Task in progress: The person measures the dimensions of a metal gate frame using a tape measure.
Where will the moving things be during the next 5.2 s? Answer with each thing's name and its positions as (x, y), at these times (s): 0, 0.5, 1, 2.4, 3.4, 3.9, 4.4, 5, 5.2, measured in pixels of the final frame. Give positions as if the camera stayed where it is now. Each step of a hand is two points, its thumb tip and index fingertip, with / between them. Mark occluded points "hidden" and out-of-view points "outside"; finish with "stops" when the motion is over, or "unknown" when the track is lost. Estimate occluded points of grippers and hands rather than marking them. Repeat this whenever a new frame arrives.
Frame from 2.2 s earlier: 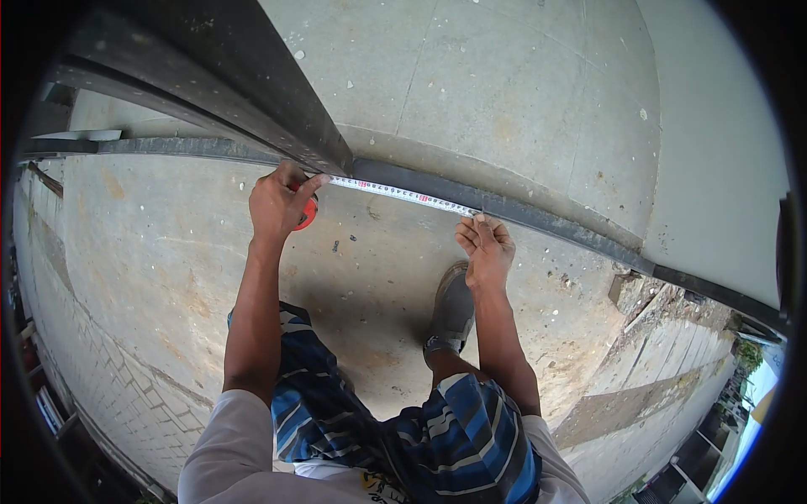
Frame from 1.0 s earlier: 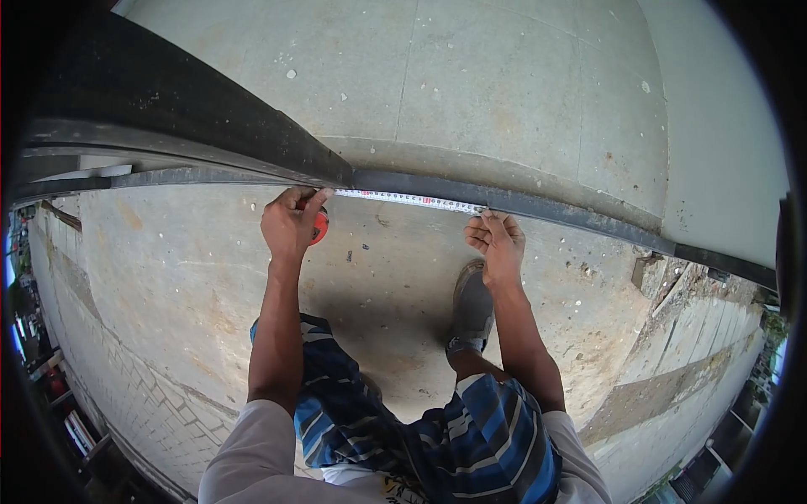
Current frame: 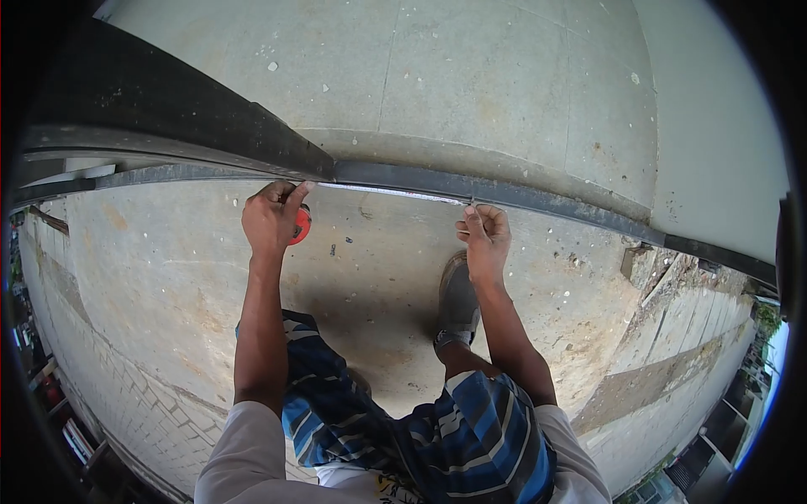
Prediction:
right hand: (470, 208)/(474, 212) (471, 200)/(478, 202) (459, 211)/(426, 188) (437, 233)/(426, 196) (432, 229)/(426, 192) stops

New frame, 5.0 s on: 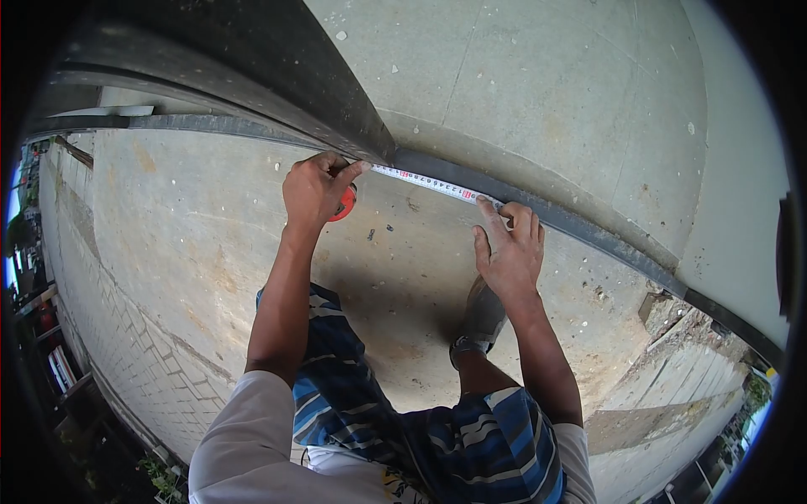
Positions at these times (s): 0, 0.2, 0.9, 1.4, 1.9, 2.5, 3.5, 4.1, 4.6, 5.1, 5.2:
red tape measure: (344, 203) (345, 203) (346, 203) (346, 203) (346, 202) (345, 201) (347, 204) (347, 203) (318, 208) (313, 198) (313, 196)
left hand: (367, 165)/(342, 176) (367, 166)/(343, 175) (366, 167)/(342, 177) (365, 166)/(343, 175) (363, 167)/(341, 174) (366, 167)/(343, 174) (368, 165)/(344, 177) (366, 165)/(344, 174) (337, 174)/(320, 178) (326, 161)/(309, 167) (327, 160)/(310, 166)
right hand: (481, 232)/(483, 201) (482, 232)/(483, 201) (487, 225)/(490, 202) (495, 188)/(510, 193) (497, 194)/(509, 202) (500, 172)/(513, 182) (517, 218)/(506, 221) (517, 217)/(507, 222) (485, 213)/(476, 219) (474, 201)/(465, 211) (474, 201)/(465, 211)

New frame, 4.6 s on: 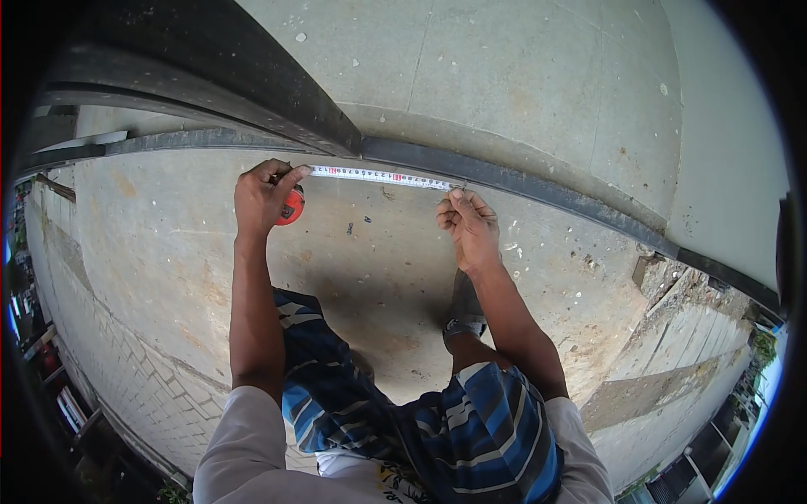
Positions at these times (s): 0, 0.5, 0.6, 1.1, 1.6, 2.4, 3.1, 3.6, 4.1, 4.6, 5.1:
red tape measure: (291, 207) (285, 198) (285, 196) (287, 195) (288, 194) (289, 193) (289, 194) (288, 195) (289, 195) (300, 197) (313, 197)
left hand: (307, 171)/(291, 178) (295, 160)/(280, 169) (296, 159)/(280, 168) (296, 156)/(282, 161) (297, 155)/(284, 160) (295, 158)/(285, 162) (298, 156)/(284, 162) (296, 157)/(283, 163) (299, 157)/(286, 163) (312, 161)/(298, 164) (328, 162)/(308, 168)
right hand: (459, 191)/(450, 199) (446, 181)/(438, 192) (446, 180)/(438, 192) (443, 179)/(435, 190) (442, 179)/(438, 187) (442, 178)/(442, 184) unknown

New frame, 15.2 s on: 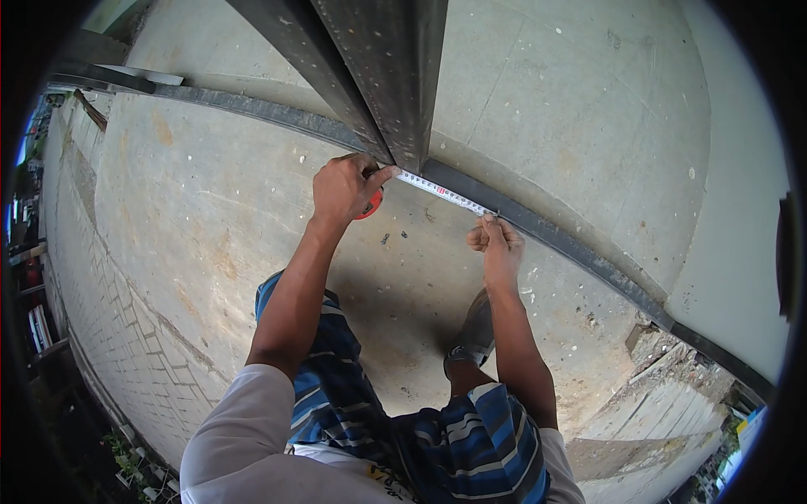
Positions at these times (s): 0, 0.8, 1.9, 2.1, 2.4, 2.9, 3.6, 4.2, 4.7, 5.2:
red tape measure: (372, 203) (372, 202) (372, 204) (374, 204) (373, 208) (387, 214) (407, 263) (393, 265) (368, 244) (359, 196)
right hand: (489, 215)/(477, 222) (489, 215)/(476, 223) (487, 215)/(475, 226) (487, 215)/(475, 226) (492, 222)/(479, 233) (510, 231)/(496, 240) (541, 245)/(529, 245) (539, 247)/(531, 245) (536, 241)/(523, 244) (527, 233)/(513, 239)

